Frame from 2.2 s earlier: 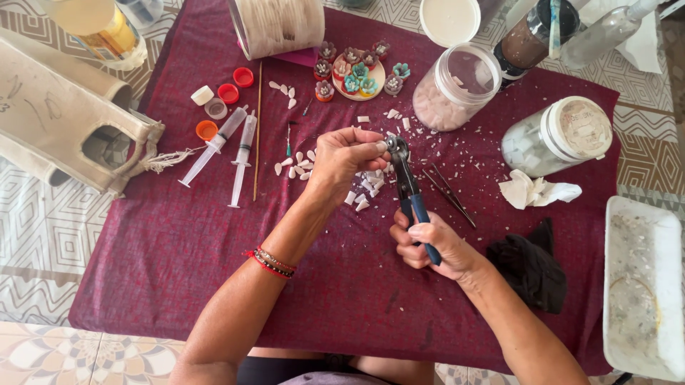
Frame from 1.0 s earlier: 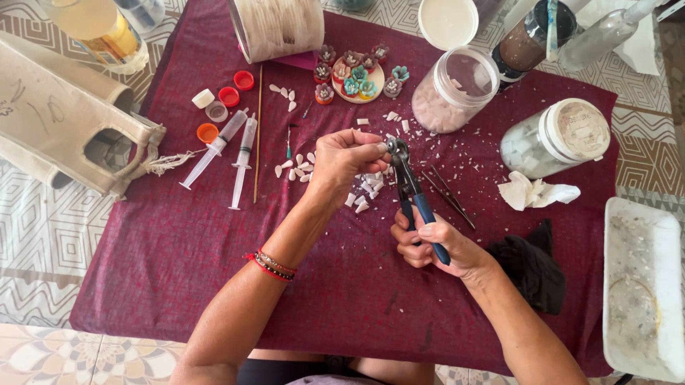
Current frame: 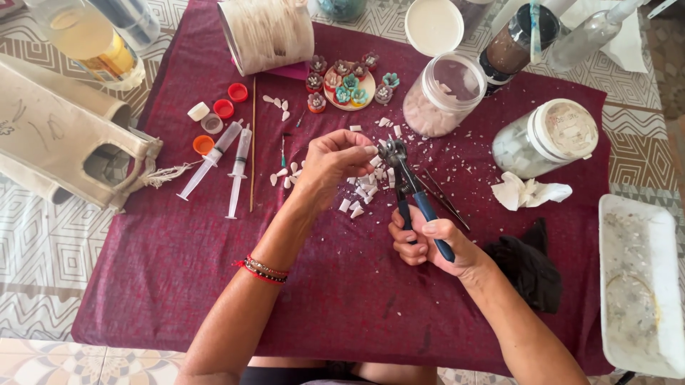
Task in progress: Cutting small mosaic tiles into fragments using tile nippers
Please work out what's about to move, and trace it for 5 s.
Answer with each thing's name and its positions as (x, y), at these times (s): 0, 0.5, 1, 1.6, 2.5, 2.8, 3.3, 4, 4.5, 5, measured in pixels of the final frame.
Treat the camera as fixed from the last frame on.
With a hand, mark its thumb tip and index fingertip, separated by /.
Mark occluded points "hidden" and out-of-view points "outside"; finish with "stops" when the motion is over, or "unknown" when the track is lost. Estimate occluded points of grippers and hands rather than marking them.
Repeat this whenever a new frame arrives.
right hand: (423, 232)/(395, 223) (421, 236)/(394, 227) (424, 238)/(395, 228) (418, 237)/(396, 229) (427, 239)/(399, 230) (427, 239)/(399, 231) (427, 242)/(396, 233) (422, 241)/(399, 232) (416, 247)/(395, 233) (419, 247)/(396, 234)

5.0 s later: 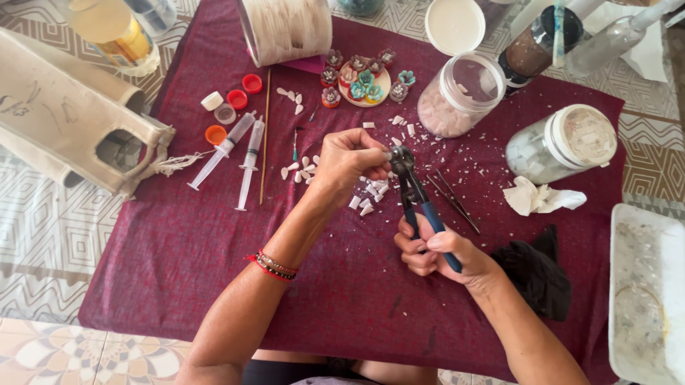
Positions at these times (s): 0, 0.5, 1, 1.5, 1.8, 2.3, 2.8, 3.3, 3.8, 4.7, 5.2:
blue-handled tile nippers: (413, 195) (422, 189) (422, 185) (424, 184) (421, 187) (415, 190) (414, 190) (414, 189) (412, 190) (410, 191) (419, 185)
small pale pink tile piece: (389, 156) (393, 141) (388, 136) (384, 142) (384, 142) (387, 148) (387, 149) (386, 150) (384, 150) (381, 151) (370, 132)
left hand: (383, 158)/(384, 152) (386, 146)/(391, 133) (382, 140)/(386, 127) (385, 142)/(385, 137) (386, 146)/(386, 134) (387, 150)/(386, 147) (387, 151)/(385, 147) (386, 152)/(384, 148) (385, 152)/(383, 149) (382, 150)/(381, 147) (377, 133)/(384, 133)
right hand: (429, 248)/(406, 233) (447, 237)/(406, 227) (445, 231)/(406, 222) (442, 231)/(407, 219) (435, 235)/(404, 223) (433, 240)/(404, 228) (434, 238)/(407, 227) (436, 237)/(406, 228) (432, 238)/(406, 228) (421, 238)/(409, 230) (449, 227)/(408, 223)

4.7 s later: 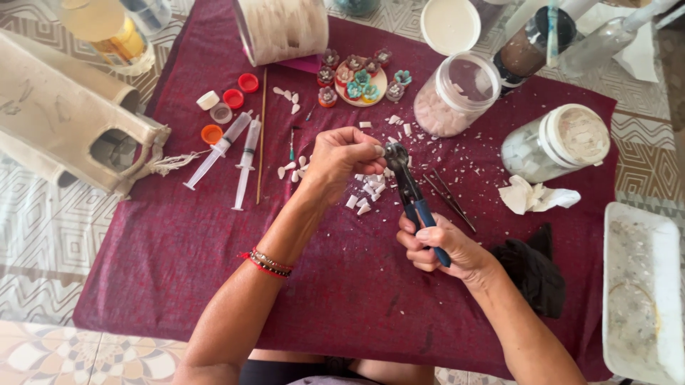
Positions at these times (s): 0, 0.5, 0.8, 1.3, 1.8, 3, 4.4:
blue-handled tile nippers: (410, 190) (419, 184) (418, 185) (420, 186) (418, 191) (457, 180) (459, 174)
small pale pink tile piece: (381, 150) (371, 131) (370, 131) (376, 130) (327, 103) hidden hidden
left hand: (382, 149)/(381, 146) (377, 132)/(384, 132) (374, 133)/(385, 129) (379, 134)/(378, 129) (327, 108)/(336, 104) (340, 165)/(348, 163) (373, 181)/(385, 179)
right hand: (420, 237)/(409, 229) (449, 226)/(407, 222) (445, 226)/(405, 221) (444, 228)/(404, 221) (438, 233)/(400, 225) (448, 244)/(427, 213) (447, 225)/(429, 202)

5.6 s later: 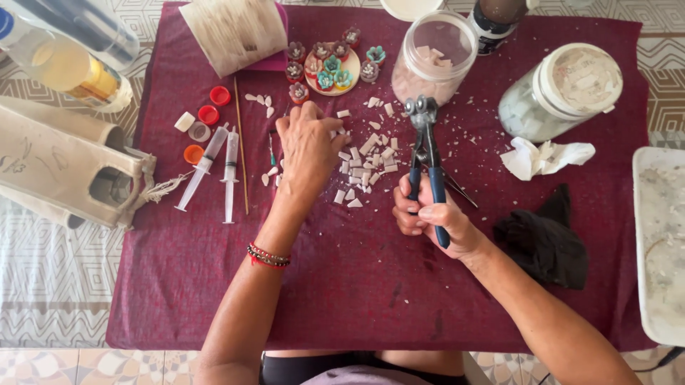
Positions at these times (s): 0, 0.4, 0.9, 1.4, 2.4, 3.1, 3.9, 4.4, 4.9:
blue-handled tile nippers: (425, 157) (423, 161) (411, 169) (407, 167) (408, 168) (394, 179) stops
left hand: (348, 141)/(341, 129) (332, 144)/(335, 137) (348, 137)/(353, 123) (351, 143)/(350, 117) (355, 141)/(359, 127) (357, 143)/(355, 135) (359, 148)/(357, 138) stops
right hand: (422, 217)/(405, 192) (418, 219)/(401, 194) (412, 225)/(395, 203) (412, 224)/(393, 203) (412, 224)/(393, 201) (407, 231)/(388, 214) stops

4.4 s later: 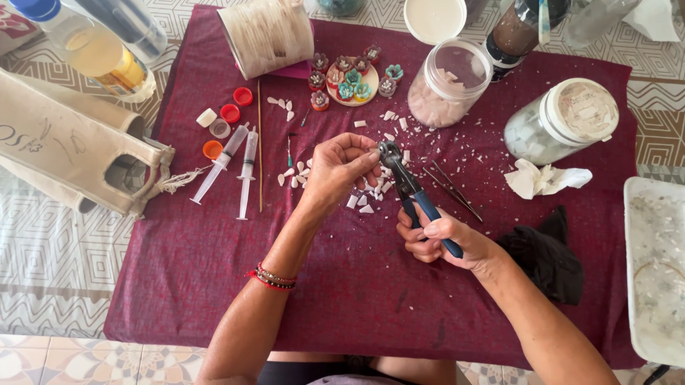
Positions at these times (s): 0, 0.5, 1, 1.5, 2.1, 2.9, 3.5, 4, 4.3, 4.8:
right hand: (425, 235)/(406, 223) (422, 236)/(405, 225) (417, 236)/(404, 226) (410, 236)/(402, 227) (433, 227)/(410, 215) (424, 234)/(406, 220) (422, 237)/(404, 225) (418, 237)/(405, 226) (418, 237)/(405, 226) (411, 241)/(404, 230)

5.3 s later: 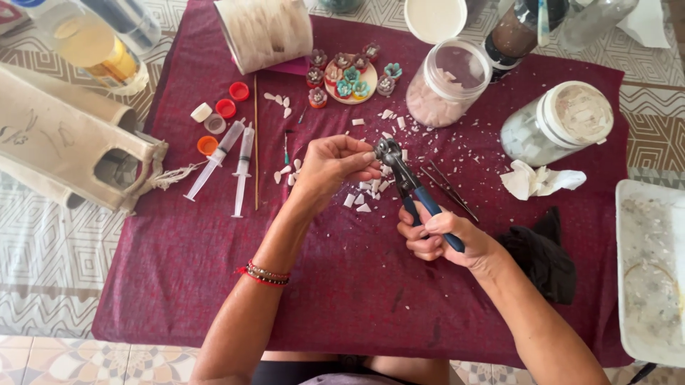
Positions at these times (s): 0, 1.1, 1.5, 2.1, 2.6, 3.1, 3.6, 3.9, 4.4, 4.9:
blue-handled tile nippers: (409, 185) (403, 191) (403, 191) (402, 192) (399, 193) (397, 193) (408, 186) (411, 182) (408, 187) (408, 187)
right hand: (426, 228)/(408, 219) (425, 235)/(404, 226) (418, 236)/(404, 226) (426, 237)/(402, 228) (421, 237)/(402, 228) (412, 238)/(400, 230) (430, 232)/(403, 223) (431, 227)/(405, 218) (433, 233)/(404, 223) (433, 235)/(403, 225)

